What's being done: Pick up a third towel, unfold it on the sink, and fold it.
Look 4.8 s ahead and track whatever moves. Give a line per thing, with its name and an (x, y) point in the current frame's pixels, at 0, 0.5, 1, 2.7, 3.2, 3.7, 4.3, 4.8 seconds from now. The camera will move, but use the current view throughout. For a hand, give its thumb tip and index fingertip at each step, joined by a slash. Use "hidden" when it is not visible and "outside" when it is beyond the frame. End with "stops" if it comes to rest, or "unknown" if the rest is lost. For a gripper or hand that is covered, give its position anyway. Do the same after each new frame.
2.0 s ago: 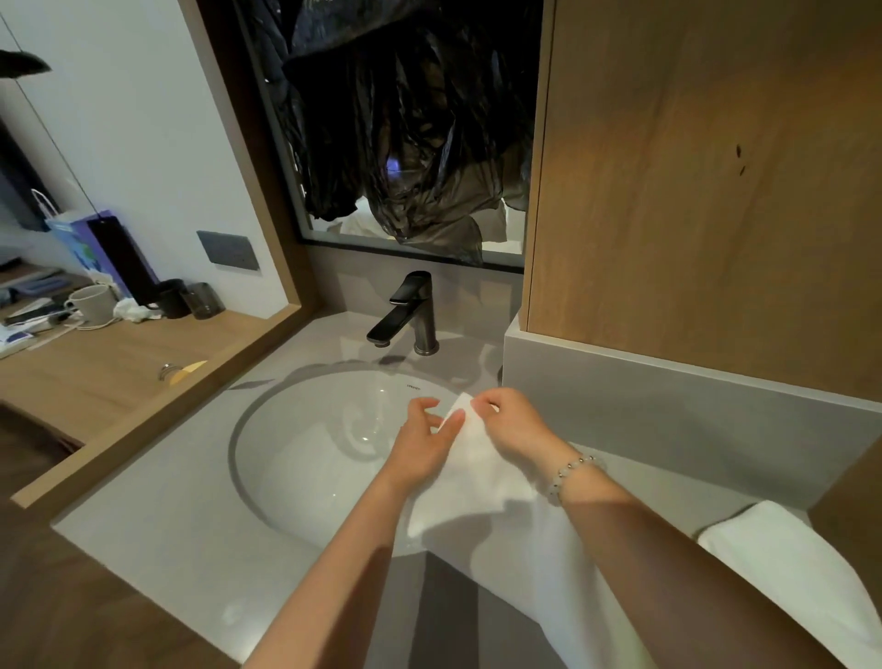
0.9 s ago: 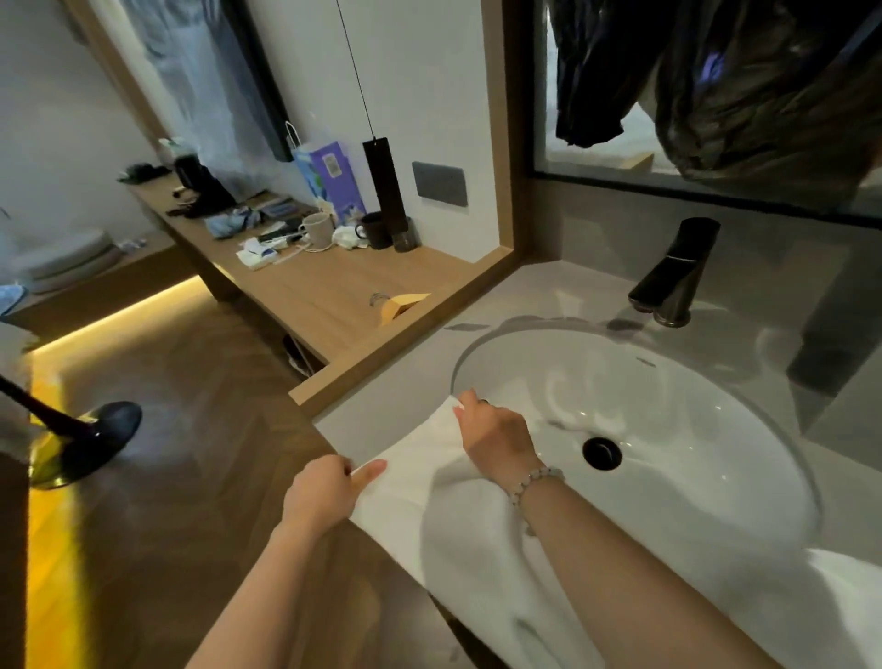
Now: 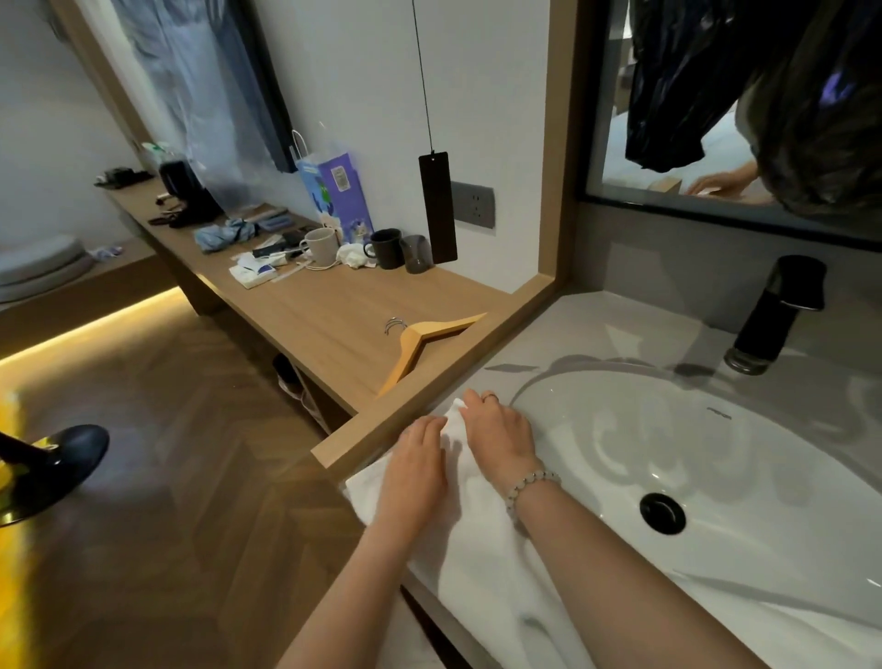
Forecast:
white towel: (496, 586) (621, 649) outside outside outside outside outside outside
left hand: (454, 448)/(446, 410) (513, 464)/(468, 407) (532, 457)/(491, 421) (586, 479)/(557, 432) outside unknown
right hand: (464, 401)/(463, 388) (562, 528)/(583, 534) (669, 579)/(661, 586) outside outside unknown

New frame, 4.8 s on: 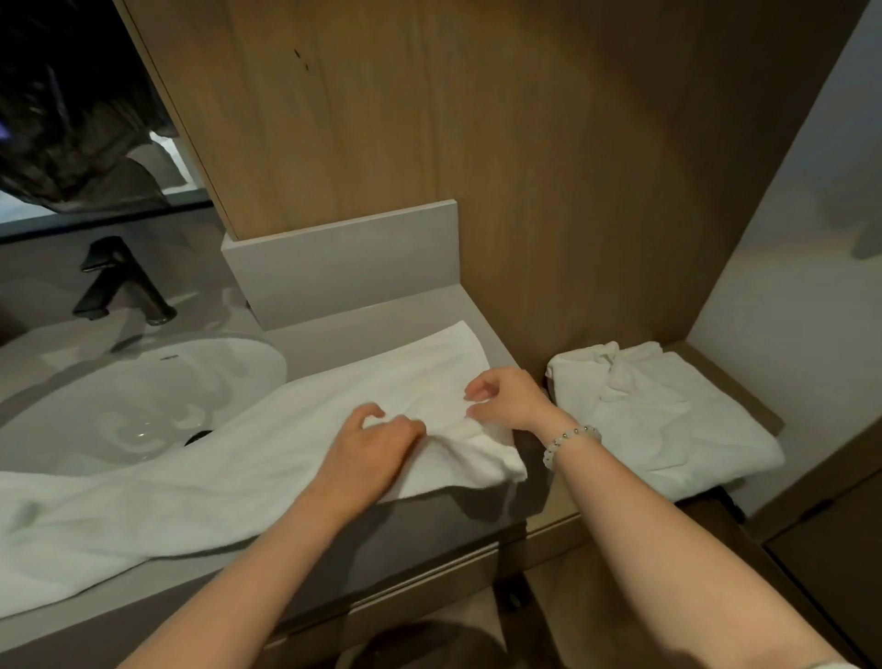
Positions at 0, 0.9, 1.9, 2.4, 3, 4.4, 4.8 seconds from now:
white towel: (241, 476) (286, 409) (292, 412) (301, 417) (263, 411) (335, 425) (347, 428)
left hand: (411, 433)/(420, 428) (443, 333)/(431, 337) (437, 327)/(429, 332) (441, 332)/(428, 335) (421, 333)/(398, 355) (340, 340)/(330, 357) (393, 334)/(384, 341)
right hand: (465, 408)/(463, 398) (472, 368)/(474, 372) (489, 393)/(501, 396) (508, 402)/(515, 373) (427, 356)/(453, 322) (395, 358)/(434, 329) (477, 320)/(496, 319)

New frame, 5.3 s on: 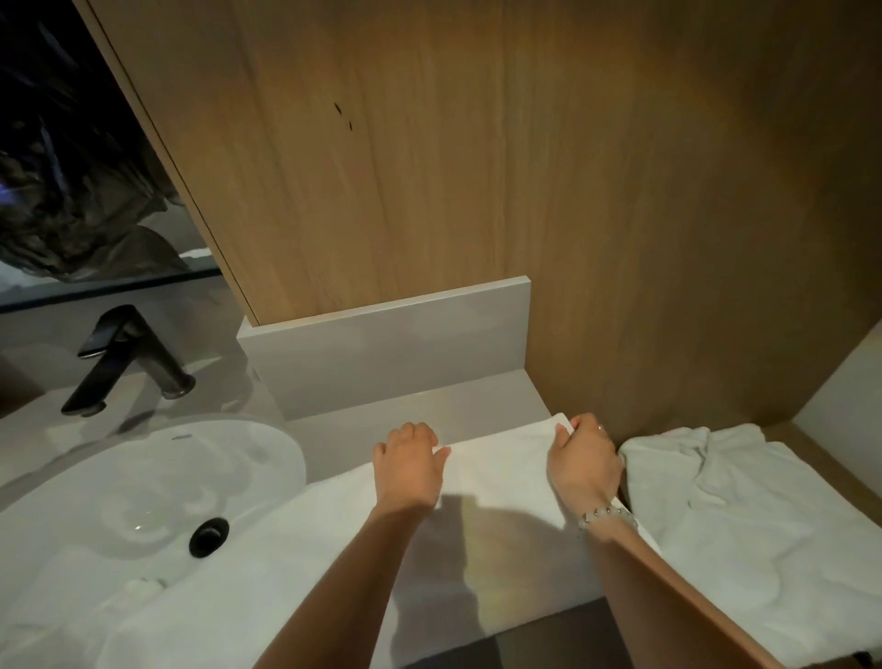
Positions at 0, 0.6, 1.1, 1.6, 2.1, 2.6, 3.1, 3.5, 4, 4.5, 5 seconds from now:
white towel: (310, 552) (316, 581) (318, 585) (323, 579) (313, 598) (350, 570) (345, 572) (277, 625) outside outside outside
left hand: (446, 431)/(436, 428) (557, 633)/(541, 649) (548, 594)/(547, 590) (491, 602)/(466, 536) outside/(176, 627) outside outside outside outside (15, 649)/(12, 662) (73, 616)/(70, 636)
right hand: (567, 424)/(574, 424) (516, 490)/(515, 452) (541, 479)/(543, 437) (504, 502)/(524, 448) (329, 572)/(347, 506) outside outside outside outside/(152, 665) (334, 549)/(372, 498) (258, 552)/(278, 510)

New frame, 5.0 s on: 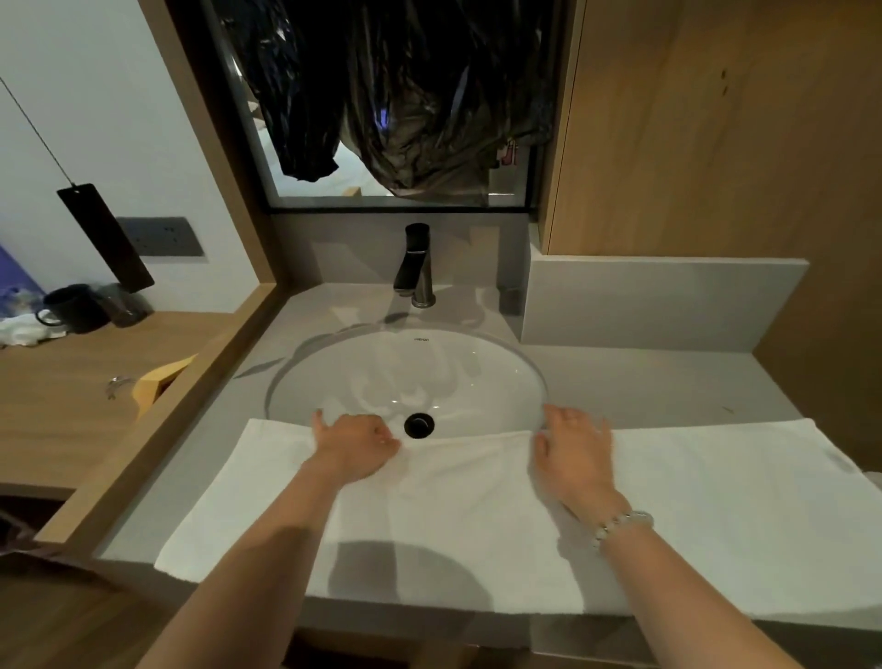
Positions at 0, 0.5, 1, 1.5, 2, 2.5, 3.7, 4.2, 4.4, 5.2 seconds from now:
white towel: (496, 517) (495, 531) (497, 530) (509, 509) (518, 515) (485, 471) stops
left hand: (393, 432)/(385, 446) (422, 432)/(417, 440) (386, 427)/(369, 435) (256, 425)/(235, 437) (251, 419)/(231, 424) (763, 467)/(737, 444) outside (856, 524)/(832, 530) (864, 527)/(840, 528) outside
right hand: (543, 425)/(544, 403) (494, 430)/(496, 430) (483, 424)/(488, 416) (367, 430)/(372, 436) (373, 422)/(381, 418) (862, 503)/(862, 482) outside outside outside outside

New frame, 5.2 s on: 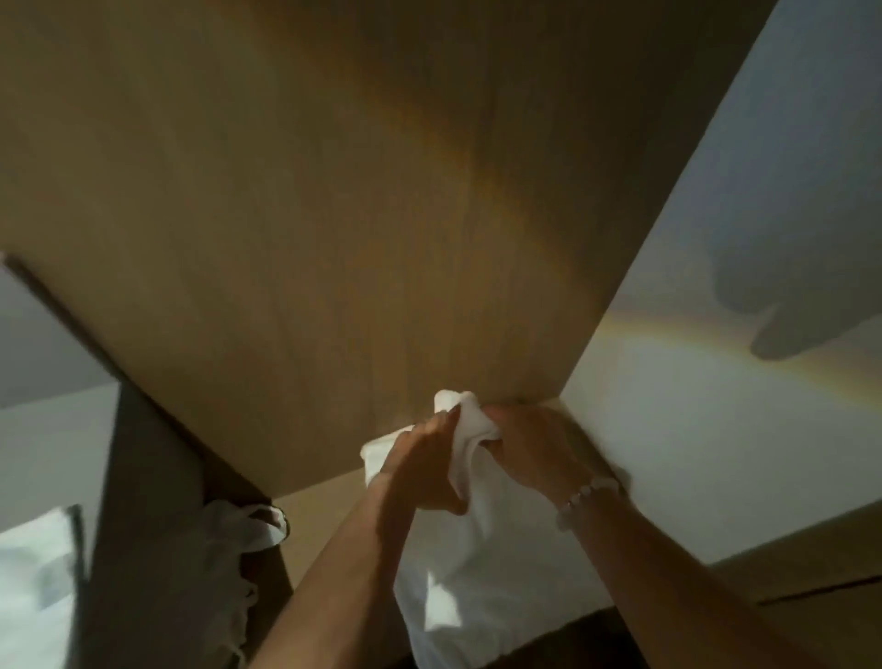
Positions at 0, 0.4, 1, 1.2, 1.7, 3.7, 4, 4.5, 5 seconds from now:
white towel: (489, 531) (471, 613) hidden hidden hidden outside outside outside outside
left hand: (466, 499)/(467, 407) (394, 437)/(386, 399) unknown
right hand: (480, 425)/(471, 404) (446, 426)/(442, 366) outside unknown

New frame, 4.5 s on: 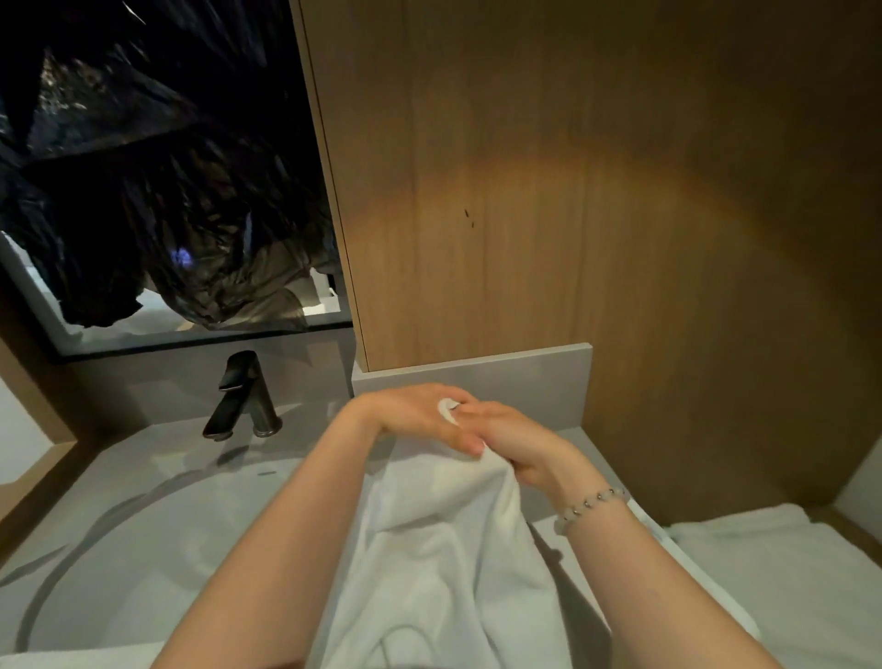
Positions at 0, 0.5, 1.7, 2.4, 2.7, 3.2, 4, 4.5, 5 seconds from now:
white towel: (441, 559) (466, 518) (529, 486) (488, 475) (487, 502) (522, 491) (511, 520) (512, 528) (534, 557)
left hand: (492, 458)/(492, 421) (505, 360)/(492, 361) (460, 391)/(462, 389) (436, 361)/(429, 357) (341, 435)/(328, 443) (346, 463)/(342, 476) (409, 536)/(411, 512) (414, 523)/(428, 527) (364, 508)/(383, 503)
right hand: (438, 420)/(426, 415) (501, 478)/(493, 481) (514, 419)/(539, 426) (475, 428)/(485, 448) (479, 458)/(494, 466) (420, 499)/(416, 503) (421, 495)/(421, 460) (424, 495)/(423, 459) (401, 458)/(401, 460)

